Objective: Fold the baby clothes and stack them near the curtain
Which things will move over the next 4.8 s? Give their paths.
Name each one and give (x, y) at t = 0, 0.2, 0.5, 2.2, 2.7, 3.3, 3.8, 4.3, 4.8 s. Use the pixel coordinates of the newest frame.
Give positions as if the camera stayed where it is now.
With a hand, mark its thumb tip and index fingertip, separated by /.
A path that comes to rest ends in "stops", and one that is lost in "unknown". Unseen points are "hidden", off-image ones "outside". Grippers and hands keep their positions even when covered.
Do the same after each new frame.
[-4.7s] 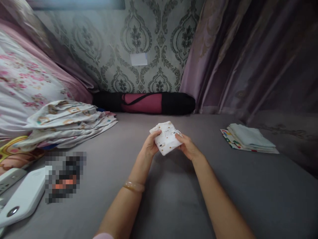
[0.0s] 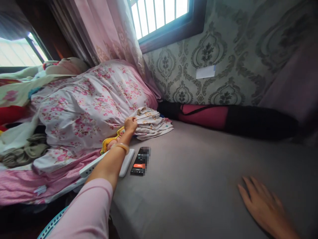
white long-sleeved baby shirt with lion print: (144, 116) (142, 117) (144, 116) (218, 139) (213, 144) (236, 180) (243, 182) (235, 182) (230, 181)
left hand: (134, 120)/(137, 120) (132, 120)/(131, 120) (139, 120)/(138, 119) (231, 140)/(222, 120) (217, 137)/(213, 121) (212, 156)/(211, 153) (235, 162)/(232, 171) (235, 164)/(234, 167) (228, 155)/(230, 155)
right hand: (242, 189)/(245, 179) (242, 189)/(244, 179) (242, 188)/(245, 179) (219, 153)/(229, 147) (230, 156)/(229, 149) (263, 173)/(252, 173) (268, 175)/(255, 171) (265, 176)/(254, 167) (237, 164)/(231, 160)

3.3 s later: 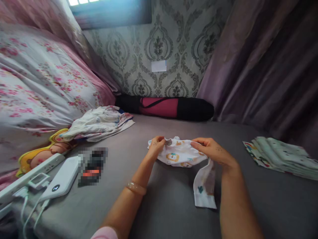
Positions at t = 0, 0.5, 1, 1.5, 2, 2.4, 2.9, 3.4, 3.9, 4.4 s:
white long-sleeved baby shirt with lion print: (183, 154) (184, 154) (181, 155) (177, 155) (176, 156) (177, 153) (182, 151) (184, 140) (194, 175) (194, 140)
left hand: (166, 140)/(165, 138) (178, 141)/(177, 149) (177, 143)/(177, 145) (172, 137)/(175, 137) (164, 145)/(162, 141) (159, 139)/(161, 138) (159, 134)/(160, 131) (159, 115)/(159, 118) (162, 111)/(163, 112) (169, 98)/(168, 101)
right hand: (191, 144)/(188, 146) (193, 145)/(189, 144) (194, 146)/(189, 141) (179, 142)/(176, 140) (180, 143)/(177, 143) (183, 141)/(180, 141) (191, 136)/(188, 135) (209, 119)/(205, 115) (219, 122)/(211, 123) (217, 109)/(211, 110)

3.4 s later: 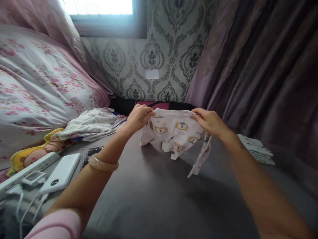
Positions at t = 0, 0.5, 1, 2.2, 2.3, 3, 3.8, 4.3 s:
white long-sleeved baby shirt with lion print: (174, 133) (180, 156) (181, 132) (177, 123) (187, 141) (176, 126) (179, 119) (183, 161)
left hand: (155, 114)/(154, 116) (157, 110)/(158, 112) (163, 101)/(162, 103) (168, 98)/(168, 100) (173, 112)/(171, 111) (169, 104)/(167, 106) (159, 105)/(160, 102) (152, 107)/(155, 107)
right hand: (191, 116)/(188, 114) (196, 117)/(192, 119) (195, 109)/(192, 110) (194, 110)/(193, 113) (197, 126)/(192, 126) (191, 113)/(189, 113) (202, 100)/(202, 94) (214, 120)/(204, 117)

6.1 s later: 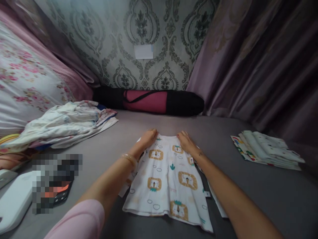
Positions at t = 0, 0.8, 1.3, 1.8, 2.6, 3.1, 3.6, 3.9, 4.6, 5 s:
white long-sleeved baby shirt with lion print: (169, 176) (169, 171) (171, 173) (173, 172) (174, 172) (172, 175) (171, 170) (167, 167) (172, 173) (167, 168)
left hand: (158, 133)/(157, 136) (169, 142)/(167, 139) (186, 150)/(192, 148) (192, 141)/(193, 141) (192, 140)/(192, 140) (194, 140)/(193, 140) (194, 141)/(194, 139) (193, 140)/(193, 139) (192, 151)/(193, 147) (207, 236)/(206, 218)
right hand: (178, 136)/(177, 139) (208, 148)/(205, 151) (223, 191)/(226, 187) (250, 177)/(239, 173) (245, 163)/(241, 161) (249, 164)/(249, 160) (199, 150)/(195, 141) (201, 153)/(204, 145) (232, 183)/(226, 177) (212, 214)/(208, 215)

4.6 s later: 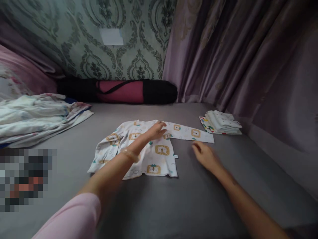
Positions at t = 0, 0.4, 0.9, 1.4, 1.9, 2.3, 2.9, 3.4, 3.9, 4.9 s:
white long-sleeved baby shirt with lion print: (150, 151) (145, 147) (145, 148) (147, 149) (147, 148) (149, 149) (153, 147) (157, 146) (158, 146) (160, 148)
left hand: (165, 131)/(167, 127) (171, 183)/(172, 173) (170, 160)/(170, 159) (177, 174)/(181, 172) unknown
right hand: (194, 148)/(191, 146) (176, 170)/(174, 172) (176, 141)/(171, 137) (176, 136)/(173, 136) (163, 144)/(164, 135) (156, 137)/(154, 134) (128, 127)/(124, 123) (121, 132)/(122, 126) (123, 128)/(124, 124) (119, 131)/(125, 124)

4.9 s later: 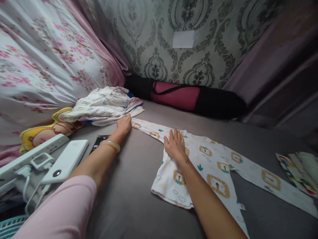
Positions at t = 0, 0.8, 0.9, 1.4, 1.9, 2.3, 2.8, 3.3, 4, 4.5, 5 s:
white long-sleeved baby shirt with lion print: (201, 171) (199, 172) (199, 170) (198, 167) (198, 167) (195, 161) (194, 163) (194, 171) (199, 177) stops
left hand: (129, 119)/(128, 118) (149, 134)/(151, 135) (152, 136)/(155, 137) (151, 136)/(153, 138) (154, 135)/(150, 136) (143, 132)/(143, 131) (144, 132)/(142, 129) (144, 133)/(140, 128) (157, 196)/(156, 177) (156, 191)/(160, 191) (152, 175)/(156, 176)
right hand: (166, 137)/(172, 131) (165, 132)/(167, 131) (164, 126)/(163, 128) (163, 124)/(163, 124) (160, 122)/(161, 124) (145, 121)/(146, 121) (146, 119)/(147, 119) (181, 141)/(179, 132) outside/(238, 228) outside/(231, 227) unknown

